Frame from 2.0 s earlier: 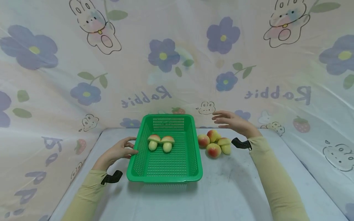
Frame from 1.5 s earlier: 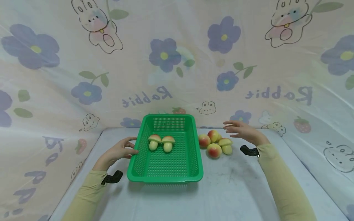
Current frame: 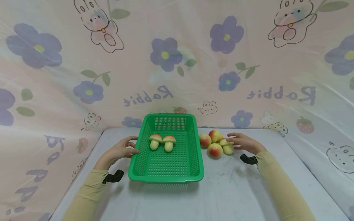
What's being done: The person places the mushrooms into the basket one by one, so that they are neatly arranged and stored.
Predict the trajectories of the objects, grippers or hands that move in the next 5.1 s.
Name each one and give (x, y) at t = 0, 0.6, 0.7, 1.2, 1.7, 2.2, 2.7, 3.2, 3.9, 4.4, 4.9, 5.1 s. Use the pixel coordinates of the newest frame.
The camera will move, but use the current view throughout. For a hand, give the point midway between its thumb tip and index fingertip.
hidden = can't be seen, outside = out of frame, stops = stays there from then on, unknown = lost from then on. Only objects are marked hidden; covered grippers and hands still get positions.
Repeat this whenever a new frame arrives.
yellow toy mushroom with red cap: (227, 146) (226, 146) (226, 146) (226, 146) (227, 146) (229, 147) (231, 145) (234, 144) (230, 141) (227, 136) (222, 132) (219, 132)
right hand: (230, 139) (228, 140) (228, 141) (227, 141) (227, 141) (229, 142) (233, 141) (235, 140) (231, 138) (228, 133) (223, 130) (221, 130)

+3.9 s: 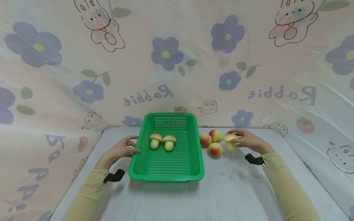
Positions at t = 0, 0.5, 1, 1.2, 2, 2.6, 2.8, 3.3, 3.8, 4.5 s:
yellow toy mushroom with red cap: (231, 141) (228, 136) (223, 132) (220, 132) (206, 132) (195, 134) (193, 134) (187, 136) (185, 135) (183, 137)
right hand: (231, 138) (229, 133) (223, 130) (221, 129) (205, 129) (195, 132) (192, 133) (187, 133) (183, 133) (182, 135)

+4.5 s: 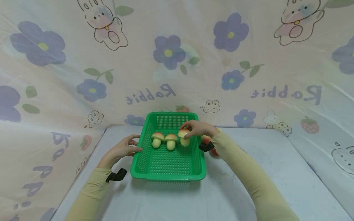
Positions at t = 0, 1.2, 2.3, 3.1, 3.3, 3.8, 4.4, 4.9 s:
right hand: (184, 135) (183, 136) (183, 138) (183, 137) (183, 136) (184, 133) (198, 124) (213, 129)

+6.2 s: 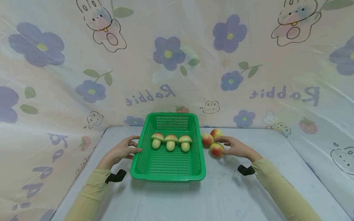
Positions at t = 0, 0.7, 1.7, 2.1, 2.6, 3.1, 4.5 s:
yellow toy mushroom with red cap: (217, 150) (218, 151) (220, 154) (221, 154) (222, 155) (226, 148) (201, 137)
right hand: (219, 148) (220, 151) (222, 152) (219, 153) (221, 153) (226, 146) (200, 134)

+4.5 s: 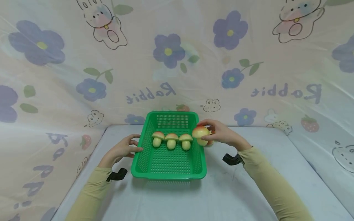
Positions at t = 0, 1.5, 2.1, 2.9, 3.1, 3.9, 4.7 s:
yellow toy mushroom with red cap: (201, 135) (165, 141) (158, 148) (157, 154) stops
right hand: (201, 133) (163, 138) (157, 143) (157, 149) (156, 150) (156, 149) (157, 144)

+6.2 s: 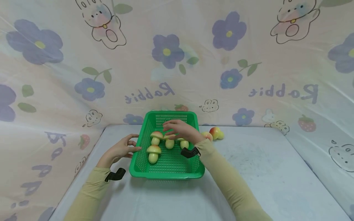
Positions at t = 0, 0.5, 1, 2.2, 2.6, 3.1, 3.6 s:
right hand: (164, 126) (173, 120) (189, 114) (219, 115) (225, 118) (223, 124) (220, 129)

